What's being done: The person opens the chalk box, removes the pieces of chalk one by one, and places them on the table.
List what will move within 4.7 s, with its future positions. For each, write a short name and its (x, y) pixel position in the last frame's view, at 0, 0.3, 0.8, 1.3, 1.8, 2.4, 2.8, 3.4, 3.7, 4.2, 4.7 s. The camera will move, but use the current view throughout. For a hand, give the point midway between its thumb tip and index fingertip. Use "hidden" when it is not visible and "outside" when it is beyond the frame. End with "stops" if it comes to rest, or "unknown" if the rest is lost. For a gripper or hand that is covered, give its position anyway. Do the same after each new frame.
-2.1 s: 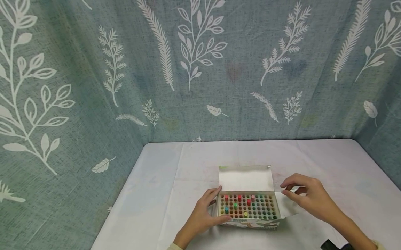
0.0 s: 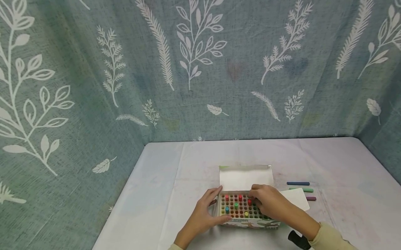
pink chalk stick: (254, 196) (254, 196) (255, 195) (260, 188) (274, 183) (288, 185) (299, 187) (316, 192) (320, 195) (316, 203) (312, 207)
right hand: (242, 200) (243, 199) (244, 195) (253, 185) (271, 181) (290, 182) (300, 185) (318, 189) (323, 192) (313, 200) (305, 204)

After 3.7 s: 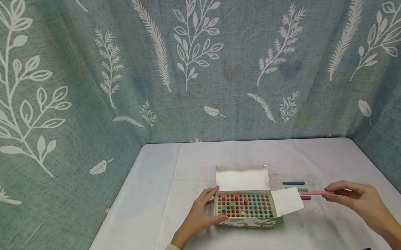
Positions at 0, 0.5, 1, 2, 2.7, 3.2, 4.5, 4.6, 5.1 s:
pink chalk stick: (313, 193) (310, 201) (306, 205) stops
right hand: (317, 190) (308, 199) (300, 202) (303, 200) (292, 187) (276, 186) (237, 200) (235, 201) (233, 204)

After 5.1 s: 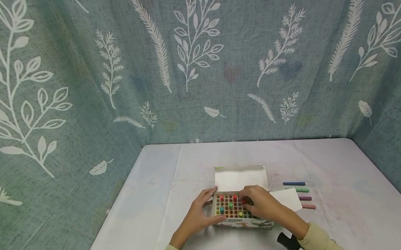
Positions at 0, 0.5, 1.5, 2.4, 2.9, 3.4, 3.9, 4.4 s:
red chalk stick: (244, 202) (244, 203) (246, 197) (256, 193) (271, 191) (284, 191) (300, 195) (314, 203)
right hand: (233, 204) (234, 203) (235, 196) (253, 189) (271, 187) (284, 187) (303, 192) (317, 198)

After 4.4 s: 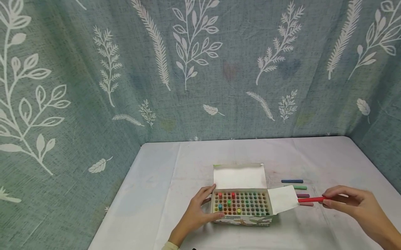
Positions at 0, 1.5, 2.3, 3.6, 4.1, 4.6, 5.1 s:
red chalk stick: (311, 200) (302, 213) stops
right hand: (315, 196) (302, 213) (302, 212) (272, 194) (248, 197) (228, 197) (222, 197)

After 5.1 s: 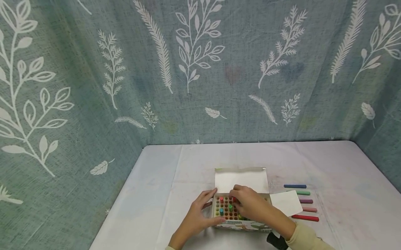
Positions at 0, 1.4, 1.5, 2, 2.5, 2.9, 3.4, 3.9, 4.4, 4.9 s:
red chalk stick: (235, 200) (241, 190) (243, 188) (258, 182) (278, 177) (295, 176) (313, 176) (325, 177) (330, 180) (331, 185)
right hand: (223, 201) (231, 188) (234, 186) (256, 182) (279, 176) (296, 173) (313, 170) (328, 170) (332, 174) (332, 180)

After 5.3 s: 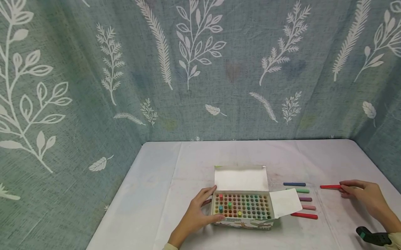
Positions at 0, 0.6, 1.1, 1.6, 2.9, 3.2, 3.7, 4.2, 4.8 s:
right hand: (333, 184) (333, 183) (318, 175) (298, 175) (248, 196) (239, 204) (230, 214) (229, 215) (229, 212)

